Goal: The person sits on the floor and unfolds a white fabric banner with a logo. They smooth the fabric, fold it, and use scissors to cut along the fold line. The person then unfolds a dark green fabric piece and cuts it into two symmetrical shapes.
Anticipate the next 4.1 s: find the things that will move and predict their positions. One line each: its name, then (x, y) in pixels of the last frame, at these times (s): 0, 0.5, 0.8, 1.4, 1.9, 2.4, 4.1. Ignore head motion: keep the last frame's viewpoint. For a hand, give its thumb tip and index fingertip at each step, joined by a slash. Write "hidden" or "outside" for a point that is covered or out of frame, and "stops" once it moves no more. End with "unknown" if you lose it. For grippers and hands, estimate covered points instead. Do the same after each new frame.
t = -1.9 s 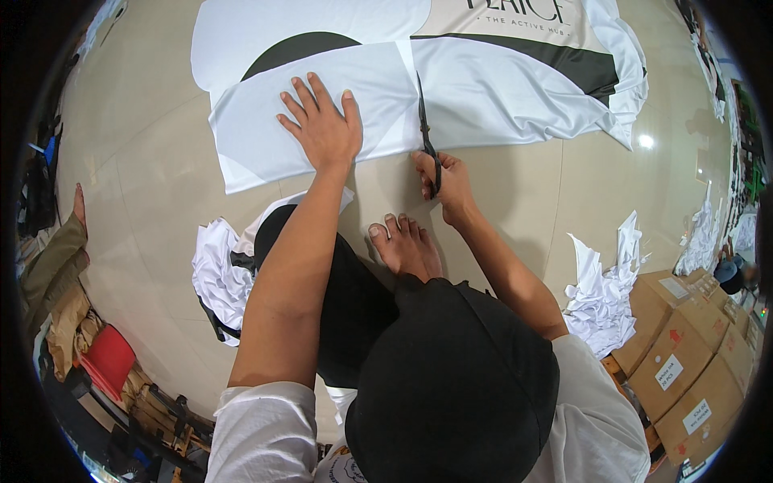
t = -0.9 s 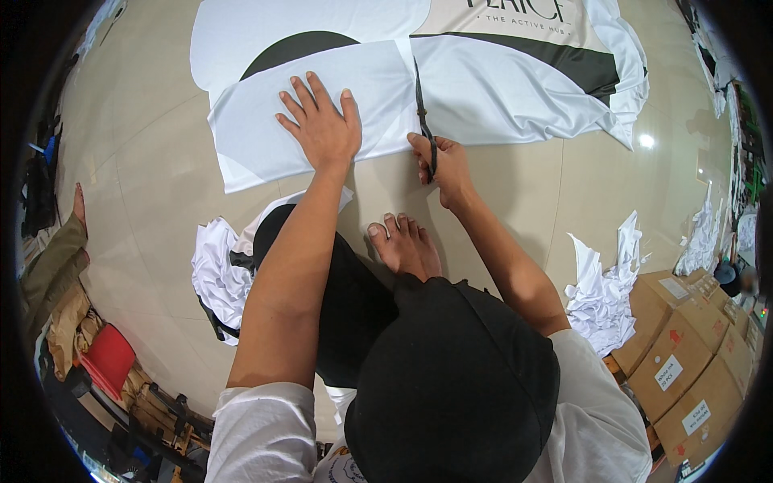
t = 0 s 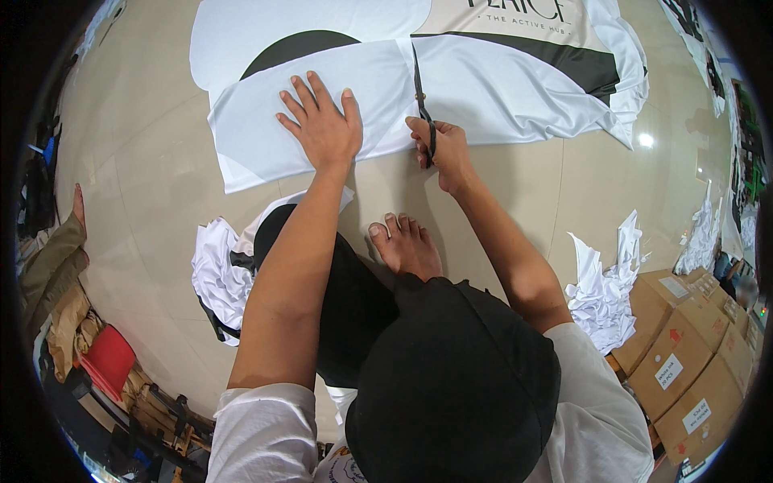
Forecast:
black scissors: (422, 104) (422, 97) (422, 93) (422, 86) (421, 84) (422, 85) (411, 27)
right hand: (410, 120)/(418, 138) (410, 111)/(417, 130) (409, 107)/(418, 124) (411, 100)/(418, 118) (409, 99)/(416, 114) (411, 101)/(419, 117) (395, 34)/(406, 49)

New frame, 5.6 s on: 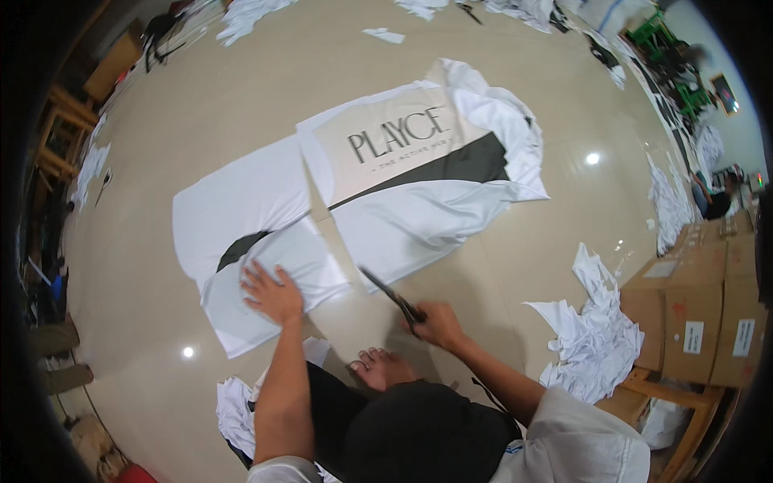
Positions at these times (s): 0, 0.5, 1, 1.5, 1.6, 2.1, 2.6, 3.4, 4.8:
black scissors: (394, 296) (432, 342) hidden hidden hidden hidden hidden hidden hidden
white fabric with PLAYCE logo: (417, 169) (428, 167) (461, 226) (455, 241) (455, 240) (452, 297) (441, 272) (452, 293) (459, 344)
white fabric with two dark green shapes: (256, 242) (235, 269) stops
left hand: (278, 270)/(251, 262) (375, 249)/(361, 239) (462, 340)/(457, 323) (400, 274)/(402, 257) (379, 269)/(384, 255) (355, 333)/(350, 325) (404, 292)/(378, 249) (377, 278)/(385, 270) (461, 372)/(459, 328)
right hand: (401, 322)/(418, 320) (449, 367)/(453, 358) (469, 283)/(460, 281) (514, 272)/(498, 273) (529, 273)/(522, 282) (586, 275)/(570, 277) (473, 298)/(486, 251) (497, 286)/(494, 279) (440, 345)/(427, 322)

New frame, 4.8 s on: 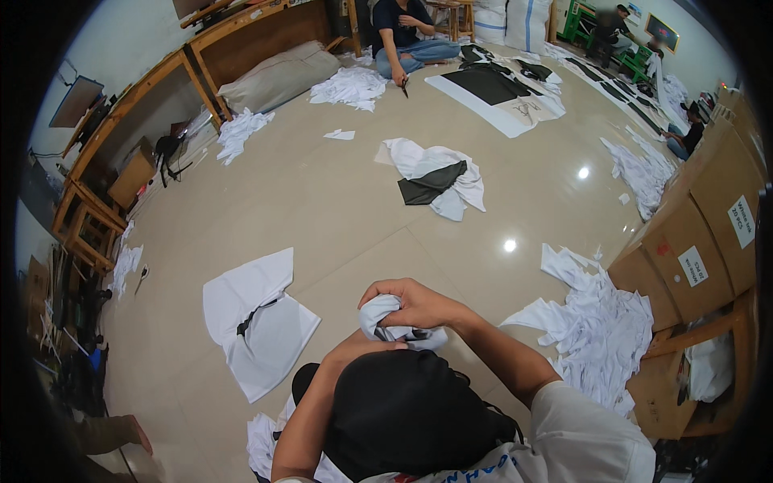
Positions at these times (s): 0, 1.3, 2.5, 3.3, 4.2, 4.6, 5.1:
white fabric with PLAYCE logo: (396, 324) (389, 337) (379, 330) (402, 300) (418, 287) (527, 173) (523, 165)
left hand: (405, 346)/(409, 322) (380, 342)/(372, 330) (375, 332)/(375, 323) (365, 327)/(373, 322) (349, 332)/(345, 309) (362, 324)/(363, 314) (344, 331)/(341, 323)
right hand: (380, 325)/(365, 308) (383, 323)/(377, 323) (382, 326)/(384, 315) (442, 264)/(436, 267) (446, 283)/(437, 275) (512, 219)/(509, 219) (418, 361)/(420, 351)

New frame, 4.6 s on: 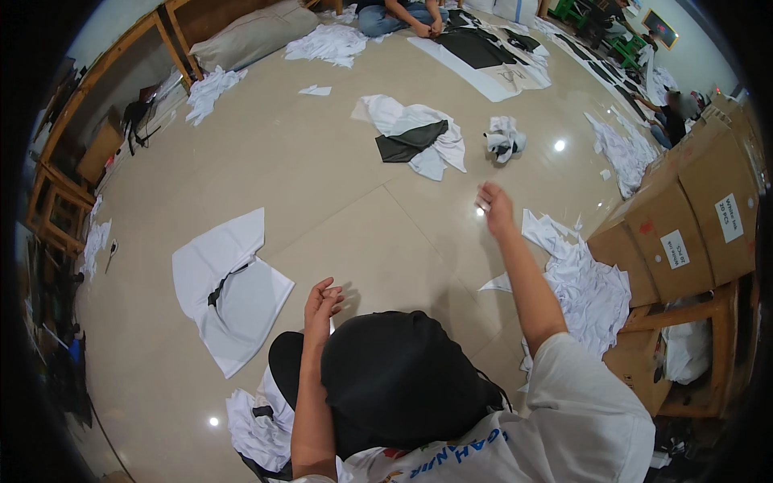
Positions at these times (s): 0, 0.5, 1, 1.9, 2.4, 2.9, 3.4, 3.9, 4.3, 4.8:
white fabric with two dark green shapes: (230, 290) (230, 290) (230, 290) (219, 297) (265, 308) (277, 294) (319, 281) (275, 248) (269, 233) (303, 231)
left hand: (332, 291)/(332, 280) (313, 298)/(310, 290) (279, 394)/(259, 392) (277, 292)/(264, 289) (339, 338)/(339, 333) (313, 318)/(311, 311) (331, 320)/(325, 312) (147, 250)/(153, 253) (138, 310)/(139, 303) (244, 304)/(249, 308)
right hand: (487, 184)/(483, 184) (389, 328)/(391, 318) (350, 362)/(343, 349) (347, 354)/(341, 346) (351, 341)/(345, 326) (337, 282)/(333, 272) (387, 269)/(380, 262) (373, 143)/(365, 143) (432, 160)/(425, 146) (393, 235)/(389, 230)

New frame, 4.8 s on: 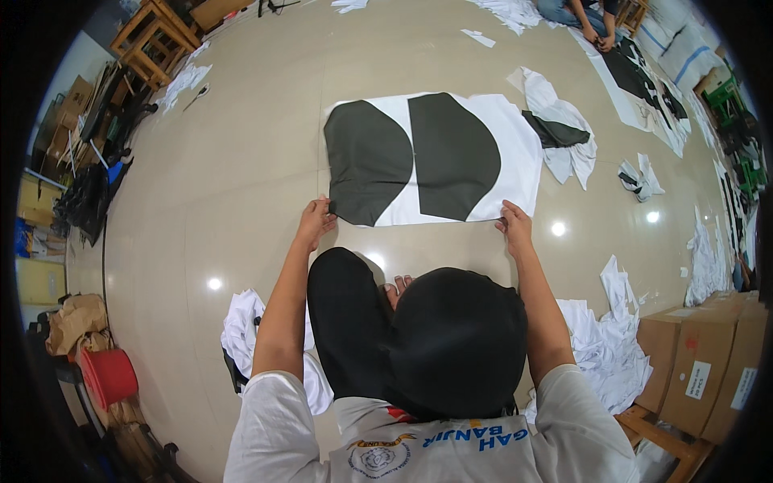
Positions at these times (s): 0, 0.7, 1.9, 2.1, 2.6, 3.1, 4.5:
black scissors: (521, 308) (521, 308) (521, 308) (521, 308) (516, 311) (504, 322) (429, 269)
white fabric with two dark green shapes: (425, 157) (427, 169) (443, 182) (433, 182) (429, 185) stops
left hand: (328, 196)/(329, 201) (342, 237)/(327, 232) (343, 245)/(336, 239) (359, 202)/(356, 191) (329, 160)/(313, 147) (383, 216)/(359, 198) (364, 224)/(342, 210)
right hand: (504, 209)/(502, 202) (540, 207)/(542, 203) (583, 227)/(588, 228) (560, 238)/(568, 234) (508, 347)/(518, 338) (498, 339)/(497, 341) (430, 297)/(436, 309)

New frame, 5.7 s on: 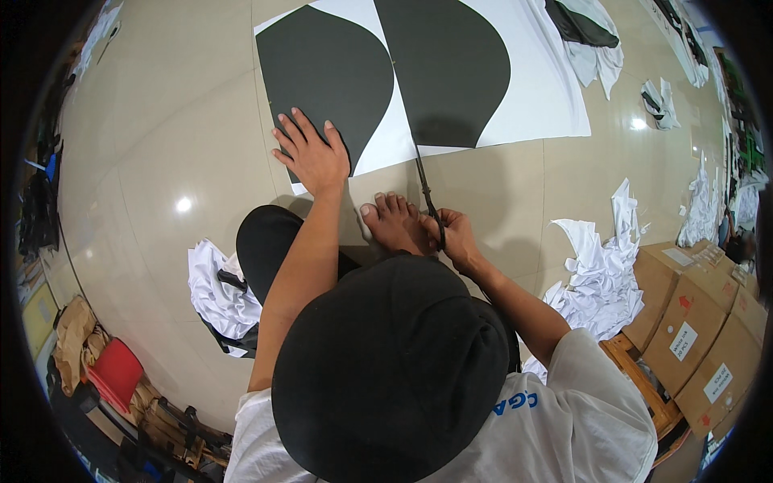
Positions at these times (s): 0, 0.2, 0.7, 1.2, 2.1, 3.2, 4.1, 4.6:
black scissors: (428, 197) (428, 198) (426, 187) (425, 185) (422, 172) (421, 161) (420, 162) (418, 149)
right hand: (422, 217)/(429, 228) (423, 218)/(430, 229) (421, 206)/(427, 218) (418, 205)/(424, 216) (418, 192)/(424, 205) (415, 178)/(422, 192) (413, 180)/(421, 191) (411, 165)/(418, 177)

